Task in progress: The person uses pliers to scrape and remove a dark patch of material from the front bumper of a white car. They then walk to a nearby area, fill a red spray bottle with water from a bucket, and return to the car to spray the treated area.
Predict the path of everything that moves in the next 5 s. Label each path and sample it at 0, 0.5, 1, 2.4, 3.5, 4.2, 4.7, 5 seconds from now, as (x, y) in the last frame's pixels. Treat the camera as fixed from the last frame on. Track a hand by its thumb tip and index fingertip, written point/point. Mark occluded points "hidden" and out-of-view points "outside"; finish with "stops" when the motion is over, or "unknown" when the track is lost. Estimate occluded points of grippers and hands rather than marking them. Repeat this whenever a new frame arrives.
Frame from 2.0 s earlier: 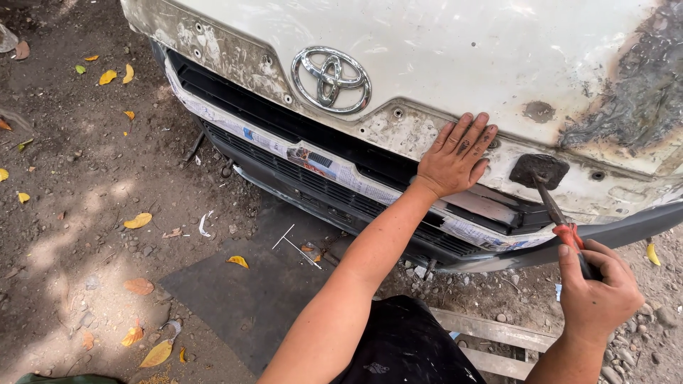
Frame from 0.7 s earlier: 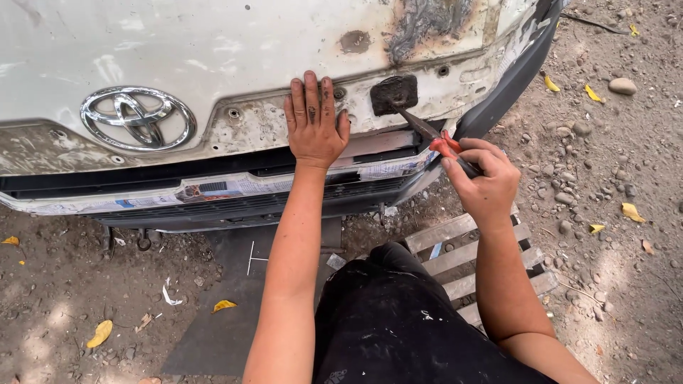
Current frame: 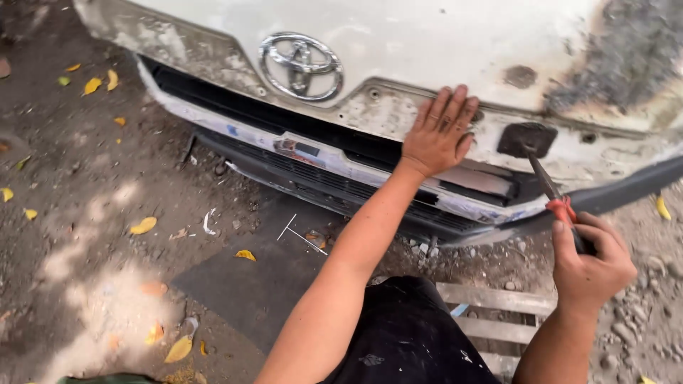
right hand: (563, 228)/(570, 230) (560, 225)/(567, 228) (557, 227)/(565, 228) (552, 226)/(560, 227) stops

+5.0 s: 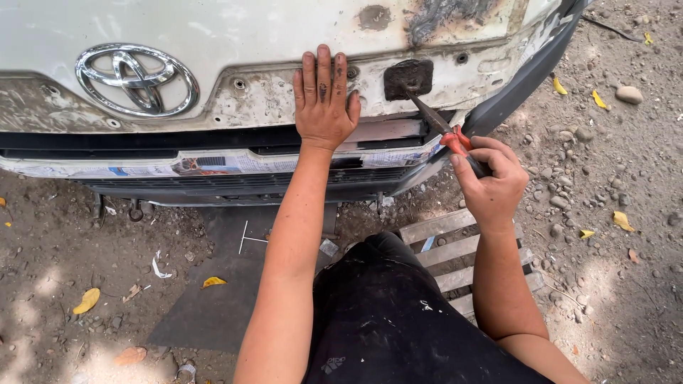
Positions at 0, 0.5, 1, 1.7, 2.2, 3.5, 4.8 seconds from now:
red-handled long-nose pliers: (450, 134) (450, 135) (452, 135) (458, 135) (476, 170) (217, 353) outside
left hand: (351, 89)/(341, 55) (352, 88)/(340, 55) (351, 88)/(337, 53) (365, 86)/(349, 47) (369, 108)/(344, 74) (225, 364)/(230, 352) outside
right hand: (455, 155)/(468, 154) (455, 155)/(467, 153) (453, 156)/(466, 152) (471, 165)/(472, 163) (485, 192)/(483, 189) (261, 360)/(266, 347) outside

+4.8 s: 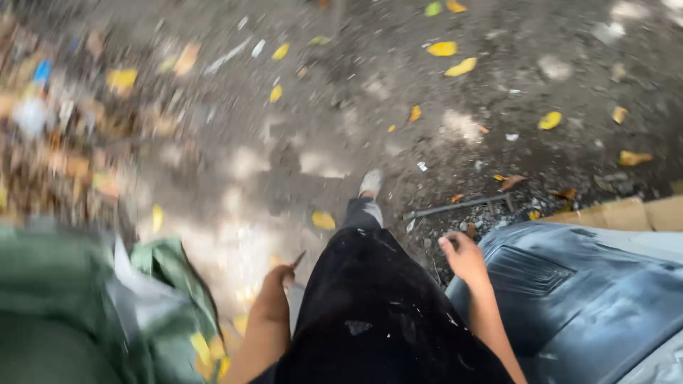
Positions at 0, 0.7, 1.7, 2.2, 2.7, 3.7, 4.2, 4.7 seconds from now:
red-handled long-nose pliers: (291, 268) (434, 39) (341, 55) (298, 31) outside outside (291, 78) outside
red plastic spray bottle: outside outside outside (315, 4) outside outside outside outside
left hand: (301, 259)/(301, 254) (436, 36)/(428, 48) (345, 54)/(340, 59) (300, 26)/(295, 34) outside outside (306, 72)/(305, 72) outside
right hand: (442, 237)/(446, 235) (562, 84)/(564, 90) outside (310, 5)/(331, 7) outside outside outside outside

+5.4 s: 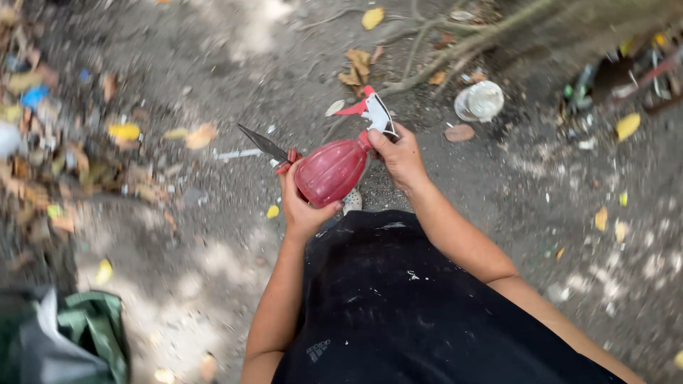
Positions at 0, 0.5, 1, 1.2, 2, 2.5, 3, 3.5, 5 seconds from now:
red-handled long-nose pliers: (280, 156) (345, 141) (383, 179) (409, 196) (601, 311) (681, 326) outside outside hidden
red plastic spray bottle: (330, 173) (364, 174) (396, 218) (434, 236) (633, 376) outside outside outside outside
red and white trigger spray head: (376, 112) (424, 156) (466, 219) (497, 253) outside outside outside outside outside
left hand: (343, 202)/(303, 160) (342, 187)/(352, 157) (367, 219)/(385, 194) (402, 240)/(418, 205) (577, 362)/(587, 317) (646, 374)/(676, 339) outside outside outside
right hand: (374, 130)/(372, 127) (402, 168)/(412, 157) (435, 225)/(445, 214) (464, 249)/(475, 239) outside/(626, 381) outside outside outside outside

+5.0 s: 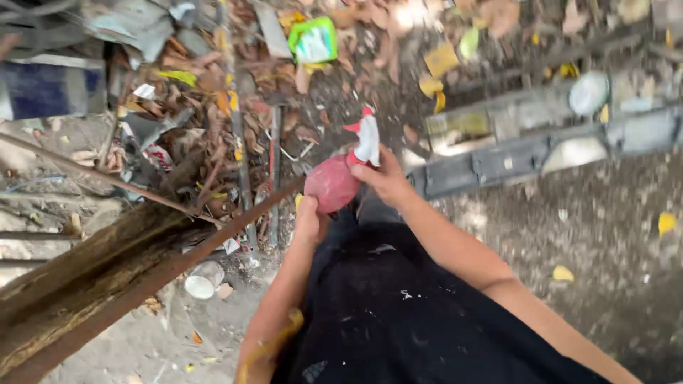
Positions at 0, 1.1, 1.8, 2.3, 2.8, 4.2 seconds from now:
red plastic spray bottle: (332, 183) outside outside outside outside outside
red and white trigger spray head: (366, 138) outside outside outside hidden outside
left hand: (317, 194)/(326, 171) outside outside outside outside outside
right hand: (351, 164)/(351, 142) outside outside outside unknown

